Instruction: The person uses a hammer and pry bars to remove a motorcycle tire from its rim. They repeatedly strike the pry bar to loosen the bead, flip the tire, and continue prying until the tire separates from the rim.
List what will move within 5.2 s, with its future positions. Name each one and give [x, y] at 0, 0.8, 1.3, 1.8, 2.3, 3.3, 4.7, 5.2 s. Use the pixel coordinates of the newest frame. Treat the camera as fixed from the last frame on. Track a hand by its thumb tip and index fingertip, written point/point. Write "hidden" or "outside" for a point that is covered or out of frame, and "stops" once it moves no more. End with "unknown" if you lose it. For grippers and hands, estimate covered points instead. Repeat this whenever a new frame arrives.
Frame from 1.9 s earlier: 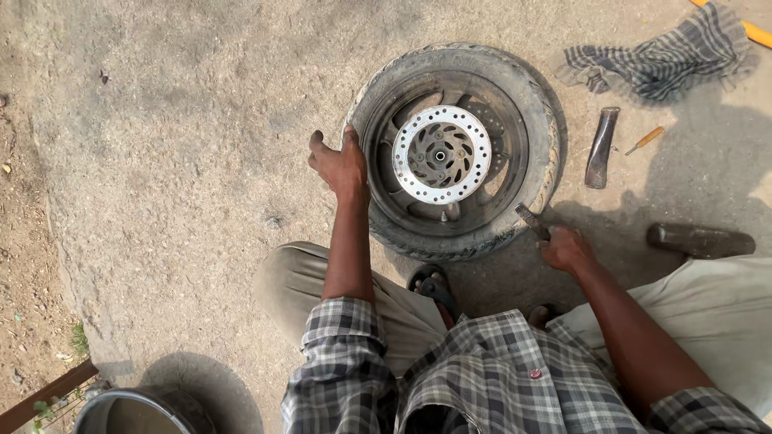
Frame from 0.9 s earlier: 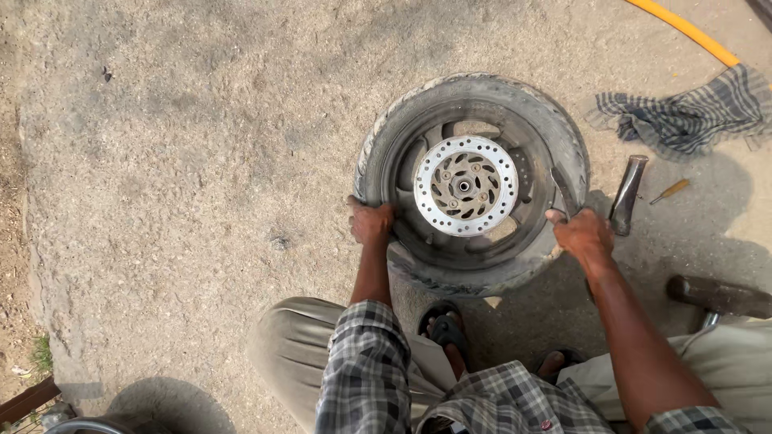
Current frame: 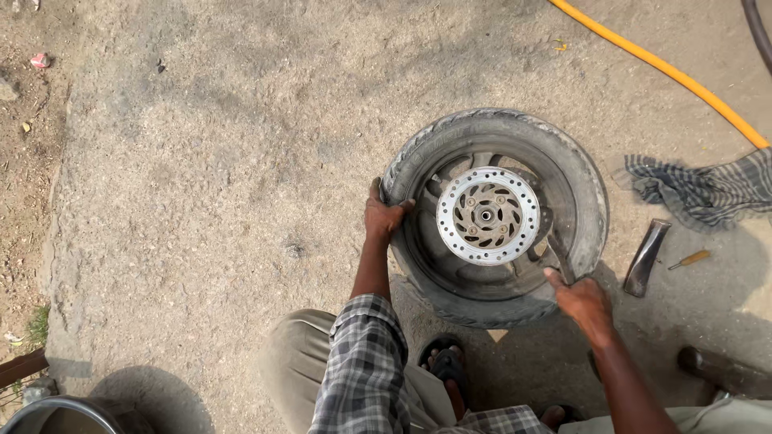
motorcycle wheel with tire and brake disc: [492, 217] [492, 209] [516, 220] [509, 218] [498, 215] [477, 222] [492, 265] [492, 265]
flat pry bar with looped end: [574, 289] [599, 289] [613, 304] [609, 300] [601, 306] [607, 311] [613, 358] [562, 254]
left hand: [412, 197]/[370, 177] [390, 214]/[370, 218] [402, 235]/[379, 239] [401, 243]/[377, 250] [421, 287]/[400, 301] [407, 276]/[407, 283] [615, 402]/[588, 386] [586, 291]/[568, 284]
right hand: [549, 262]/[572, 301] [569, 268]/[586, 285] [588, 294]/[606, 287] [584, 302]/[606, 316] [569, 297]/[611, 287] [581, 269]/[591, 296] outside outside

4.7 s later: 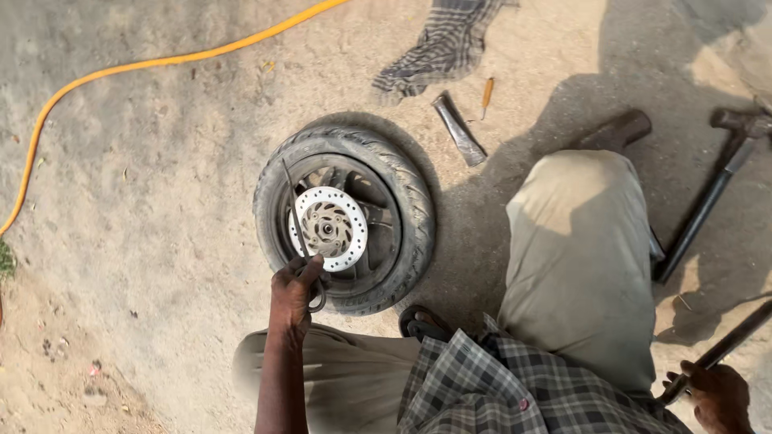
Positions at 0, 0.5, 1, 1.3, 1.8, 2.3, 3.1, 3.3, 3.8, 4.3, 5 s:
flat pry bar with looped end: [300, 239] [223, 217] [225, 292] outside outside outside outside outside outside [72, 262] [310, 177]
long straight steel pry bar: [719, 351] [602, 175] [407, 213] [476, 273] outside outside [541, 433] outside outside [503, 382] [386, 161]
left hand: [319, 259]/[321, 262] [244, 224]/[253, 224] [244, 303]/[253, 305] outside outside outside outside outside outside [71, 332]/[84, 318] [309, 197]/[308, 203]
right hand: [664, 352]/[675, 364] [537, 198]/[544, 188] [412, 234]/[423, 225] [493, 306]/[507, 274] outside outside outside outside outside outside/[531, 407] [391, 175]/[402, 172]

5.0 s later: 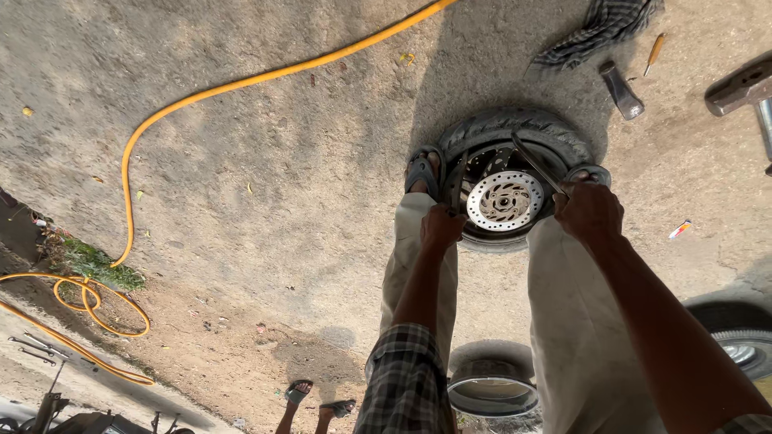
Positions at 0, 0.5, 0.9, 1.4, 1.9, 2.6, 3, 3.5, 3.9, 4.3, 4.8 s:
flat pry bar with looped end: [456, 190] [451, 193] [454, 196] [451, 186] [454, 179] [457, 182] [451, 182] [465, 184] [462, 185] [456, 173] [428, 160]
long straight steel pry bar: [543, 172] [543, 172] [541, 175] [536, 173] [533, 170] [532, 168] [520, 167] [531, 161] [523, 161] [512, 150] [506, 143]
left hand: [464, 216]/[459, 216] [449, 212]/[445, 219] [463, 209]/[457, 204] [446, 203]/[453, 198] [447, 188]/[447, 186] [457, 185]/[457, 191] [450, 182]/[454, 191] [466, 204]/[470, 212] [463, 203]/[465, 205] [458, 193]/[448, 181] [416, 153]/[415, 164]
right hand: [556, 194]/[560, 183] [555, 194]/[562, 187] [553, 201]/[559, 193] [550, 201]/[555, 195] [550, 204]/[554, 197] [546, 204]/[552, 200] [535, 195]/[542, 196] [538, 194]/[546, 191] [537, 187]/[542, 171] [523, 174]/[534, 161] [521, 173]/[532, 161]

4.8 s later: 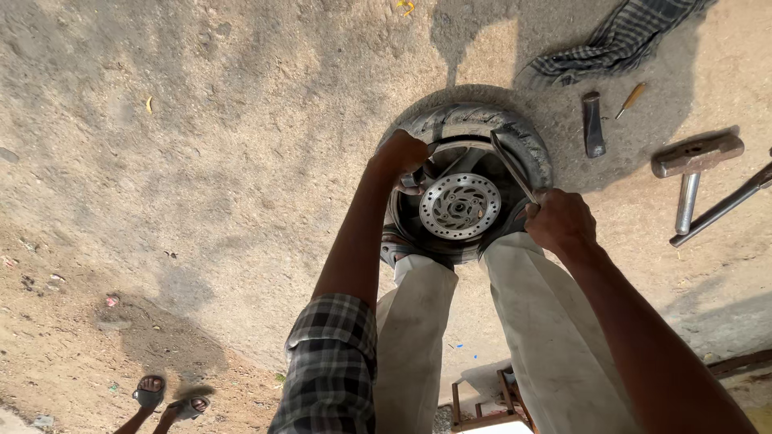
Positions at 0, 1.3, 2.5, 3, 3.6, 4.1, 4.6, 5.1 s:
flat pry bar with looped end: [422, 169] [441, 168] [446, 158] [453, 163] [448, 160] [452, 161] [445, 164] [446, 169]
long straight steel pry bar: [517, 175] [508, 149] [546, 77] [519, 85] [528, 170] [538, 175] [551, 166] [617, 150]
left hand: [412, 159]/[405, 169] [451, 197]/[442, 202] [461, 201]/[451, 198] [466, 193]/[462, 198] [438, 204]/[431, 195] [434, 196]/[424, 195] [435, 194]/[423, 196] [435, 181]/[429, 181]
right hand: [529, 210]/[537, 199] [526, 187]/[535, 169] [584, 71]/[606, 55] [549, 75]/[567, 66] [531, 231]/[543, 228] [540, 226]/[553, 220] [579, 207]/[595, 210] [668, 164]/[673, 154]

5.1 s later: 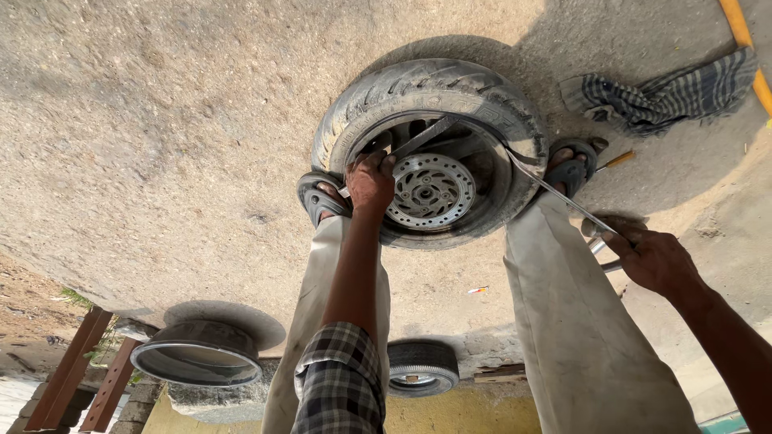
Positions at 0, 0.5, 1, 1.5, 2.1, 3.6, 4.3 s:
flat pry bar with looped end: [408, 148] [404, 146] [398, 152] [406, 144] [400, 147] [395, 139] [411, 138]
long straight steel pry bar: [569, 201] [592, 164] [546, 202] [481, 209] [564, 210] [543, 215] [484, 240]
left hand: [392, 158]/[383, 153] [409, 153]/[382, 146] [406, 148]/[376, 142] [412, 149]/[387, 144] [402, 146]/[376, 139] [402, 143]/[378, 132] [416, 133]/[388, 120]
right hand: [606, 235]/[607, 224] [637, 169]/[666, 183] [569, 235]/[575, 256] [459, 256]/[461, 273] [611, 234]/[619, 243] [564, 250]/[557, 272] [456, 271]/[456, 280]

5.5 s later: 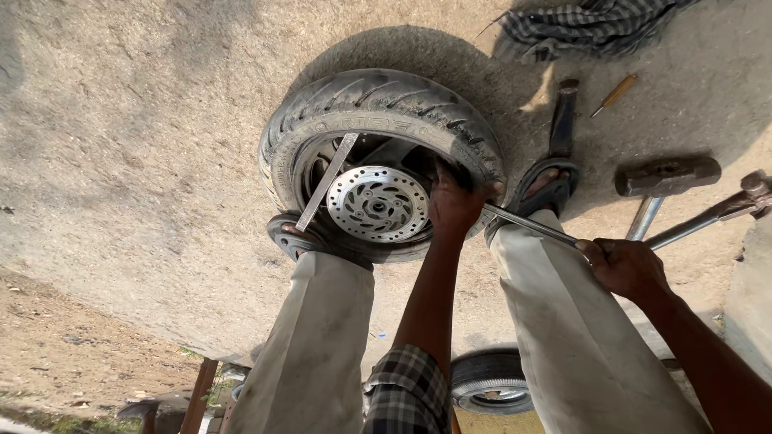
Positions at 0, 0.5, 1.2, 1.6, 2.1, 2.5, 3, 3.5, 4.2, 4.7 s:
motorcycle wheel with tire and brake disc: [381, 175] [381, 175] [381, 175] [381, 175] [381, 175] [381, 175] [381, 175] [381, 175] [374, 148] [392, 151]
long straight steel pry bar: [537, 227] [535, 220] [491, 237] [439, 235] [492, 296] [497, 286] [503, 291] [490, 375] [494, 249] [495, 242]
left hand: [506, 185]/[438, 163] [503, 180]/[434, 163] [348, 298]/[343, 276] [360, 286]/[349, 265] [424, 338]/[415, 322] [459, 379]/[447, 336] [406, 426]/[390, 387] outside outside/[322, 433] outside
right hand: [583, 243]/[594, 262] [569, 245]/[581, 265] [496, 276]/[490, 276] [408, 272]/[410, 278] [486, 344]/[489, 337] [500, 335]/[497, 330] [505, 334]/[504, 347] [516, 417]/[515, 421] [526, 298]/[529, 309] [516, 286]/[519, 295]

